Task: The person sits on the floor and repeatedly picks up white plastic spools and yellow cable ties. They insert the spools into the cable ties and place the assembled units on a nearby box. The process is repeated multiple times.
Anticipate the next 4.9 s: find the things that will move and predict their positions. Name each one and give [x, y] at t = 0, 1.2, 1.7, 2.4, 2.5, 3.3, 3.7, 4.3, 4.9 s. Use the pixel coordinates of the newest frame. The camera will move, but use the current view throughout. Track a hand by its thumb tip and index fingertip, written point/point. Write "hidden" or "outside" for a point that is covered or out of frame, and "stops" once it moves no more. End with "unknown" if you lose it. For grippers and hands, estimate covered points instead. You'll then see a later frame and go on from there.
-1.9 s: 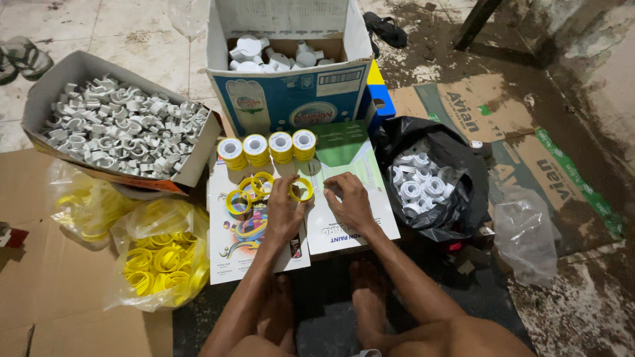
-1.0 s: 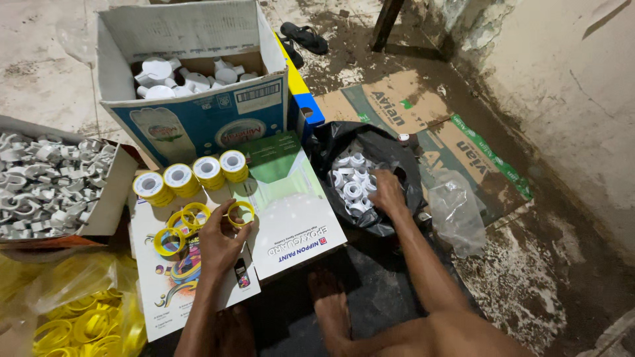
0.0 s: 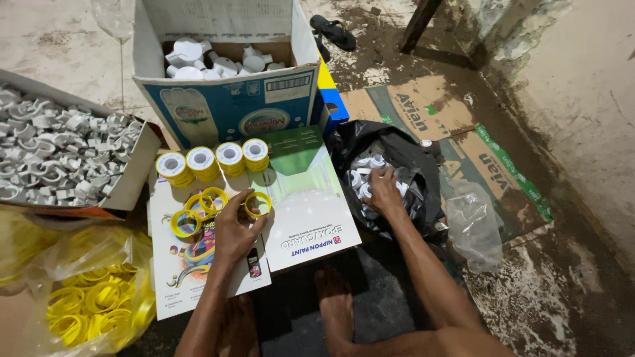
white plastic spool: hidden hidden hidden [344, 165] [332, 169] [326, 171] [326, 171] [319, 175] [258, 208]
stack of white plastic spools: hidden hidden hidden [336, 172] [326, 177] [322, 179] stops
right hand: [364, 200]/[372, 182] [371, 191]/[374, 191] [364, 201]/[374, 190] [335, 190]/[347, 174] [327, 192]/[334, 178] [327, 196]/[323, 175] [324, 183]/[326, 156] [306, 187]/[319, 159] [250, 223]/[257, 191]

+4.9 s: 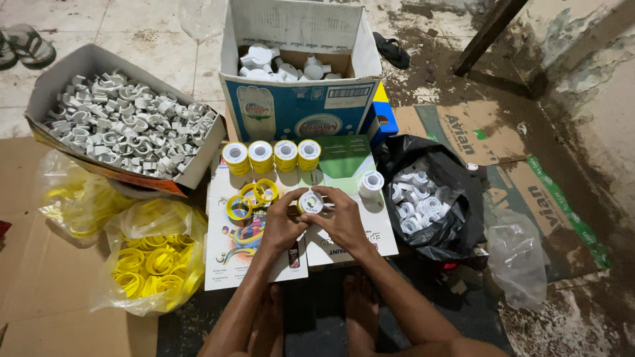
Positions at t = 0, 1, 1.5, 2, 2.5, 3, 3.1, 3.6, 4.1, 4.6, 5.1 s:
yellow plastic ring: [304, 203] [312, 207] [312, 208] [313, 206] [315, 208] [313, 207] [317, 202] [327, 171] [330, 164] stops
white plastic spool: [311, 203] [312, 207] [312, 208] [314, 208] [314, 210] [314, 207] [318, 202] [327, 170] [330, 162] stops
left hand: [309, 219]/[307, 189] [309, 209]/[308, 195] [310, 211]/[309, 196] [310, 212]/[310, 197] [310, 212]/[309, 198] [308, 206]/[303, 194] [309, 203]/[302, 195] [306, 203]/[302, 198] [303, 204]/[303, 202] [282, 207]/[282, 193] [280, 200]/[263, 179]
right hand: [302, 216]/[312, 187] [320, 204]/[320, 193] [319, 205]/[320, 194] [319, 206]/[319, 193] [320, 205]/[318, 196] [310, 218]/[315, 191] [314, 213]/[321, 187] [324, 188]/[327, 170] [324, 195]/[324, 178] [325, 200]/[321, 189] [328, 207]/[325, 201]

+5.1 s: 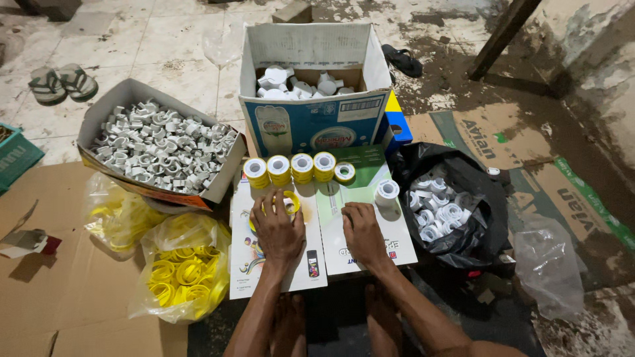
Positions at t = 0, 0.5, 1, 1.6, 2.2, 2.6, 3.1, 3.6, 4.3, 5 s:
yellow plastic ring: [290, 202] [328, 214] [326, 213] [324, 214] [328, 214] [330, 217] [330, 218] [328, 215] [326, 216] [349, 183]
white plastic spool: [388, 189] [388, 192] [371, 200] [330, 213] [328, 214] [330, 216] [330, 218] [328, 215] [326, 216] [349, 181]
left hand: [297, 210]/[281, 191] [334, 226]/[325, 200] [335, 226]/[324, 200] [331, 228]/[326, 201] [323, 216]/[326, 198] [325, 218]/[328, 202] [324, 218]/[328, 202] [321, 215]/[322, 199] [325, 219]/[323, 202] [320, 212]/[323, 205]
right hand: [344, 216]/[341, 210] [370, 196]/[393, 183] [359, 203]/[372, 189] [326, 223]/[330, 197] [334, 215]/[335, 195] [337, 208]/[331, 202] [338, 210]/[332, 202] [325, 231]/[328, 201] [327, 228]/[328, 208] [343, 190]/[349, 181]

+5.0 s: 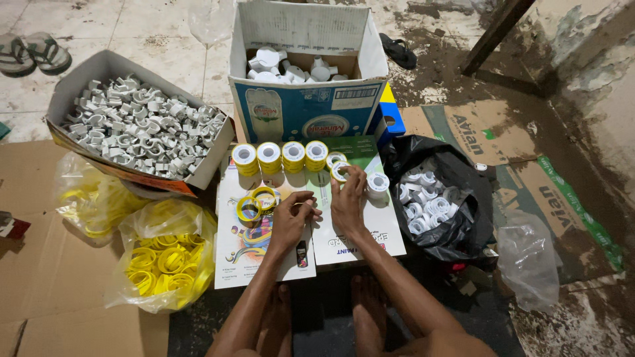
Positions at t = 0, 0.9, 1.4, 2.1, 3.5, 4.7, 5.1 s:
yellow plastic ring: [341, 173] [335, 159] stops
yellow plastic ring: [249, 209] [249, 209] [249, 209] [248, 206] [315, 204] stops
yellow plastic ring: [265, 198] [265, 198] [265, 198] [264, 197] [285, 197] stops
white plastic spool: [341, 171] [336, 157] stops
white plastic spool: [378, 181] [378, 181] [378, 181] [378, 181] [377, 184] [320, 198] [318, 199]
left hand: [311, 201]/[314, 194] [313, 205]/[314, 197] [316, 207]/[316, 199] [284, 208]/[269, 192] [322, 215]/[309, 188] stops
right hand: [336, 179]/[342, 171] [330, 171]/[335, 157] [330, 173]/[336, 154] [325, 208]/[321, 204] [355, 189]/[369, 174] [313, 210]/[324, 184] [312, 211]/[321, 185]

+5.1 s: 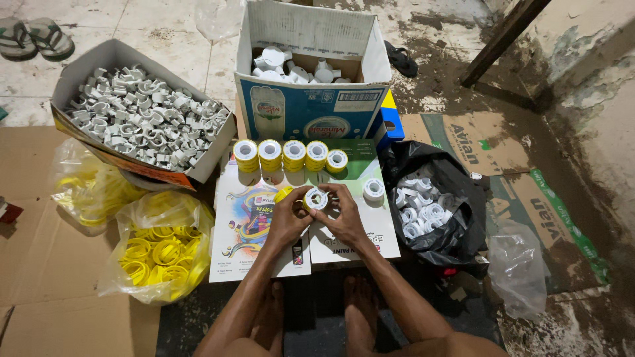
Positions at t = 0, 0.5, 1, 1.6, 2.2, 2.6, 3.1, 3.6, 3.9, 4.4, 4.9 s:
yellow plastic ring: [312, 201] [311, 200] [312, 204] [316, 203] [318, 204] [317, 204] [336, 182] [340, 156] stops
white plastic spool: [316, 198] [314, 197] [312, 203] [316, 203] [318, 206] [317, 204] [336, 180] [341, 153] stops
left hand: [316, 214]/[312, 187] [316, 212]/[310, 185] [319, 217]/[314, 185] [314, 206]/[313, 193] [314, 208]/[314, 195] [309, 202]/[308, 193] [316, 205]/[314, 202] [320, 213]/[319, 213] [319, 213]/[317, 212] [320, 212]/[318, 213] [308, 205]/[303, 214]
right hand: [310, 210]/[320, 185] [311, 210]/[319, 181] [327, 195]/[326, 181] [324, 199]/[322, 191] [324, 202]/[323, 193] [312, 220]/[320, 187] [327, 189]/[346, 173] [336, 167]/[351, 148] stops

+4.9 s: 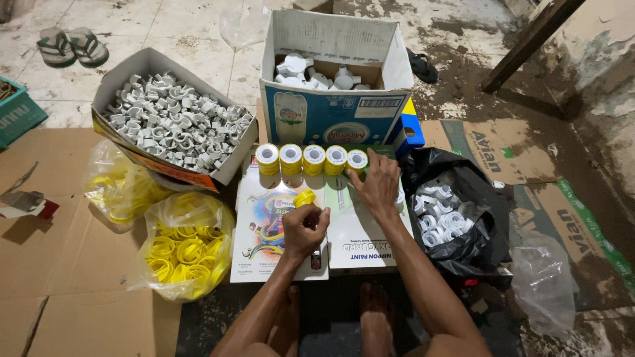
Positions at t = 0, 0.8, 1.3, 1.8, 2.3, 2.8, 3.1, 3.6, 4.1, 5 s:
yellow plastic ring: [304, 199] [326, 198] [331, 203] [329, 205] [333, 206] stops
white plastic spool: [400, 195] [400, 195] [400, 195] [396, 193] [396, 193] [394, 193] [344, 206] [343, 206] [338, 205] [338, 209]
left hand: [328, 209]/[323, 217] [325, 209]/[321, 205] [338, 217]/[328, 189] [333, 219]/[325, 193] [340, 221]/[328, 201] [340, 222]/[335, 196] [337, 221]/[337, 194] [334, 222]/[338, 196] [335, 220]/[334, 192] [331, 209]/[332, 198]
right hand: [351, 171]/[368, 150] [344, 214]/[344, 205] [346, 214]/[345, 208] [383, 198]/[401, 182] [383, 199]/[404, 184] [379, 198]/[401, 182] [330, 218]/[345, 192] [330, 216]/[345, 194] [346, 202]/[345, 194] [346, 205]/[345, 198]

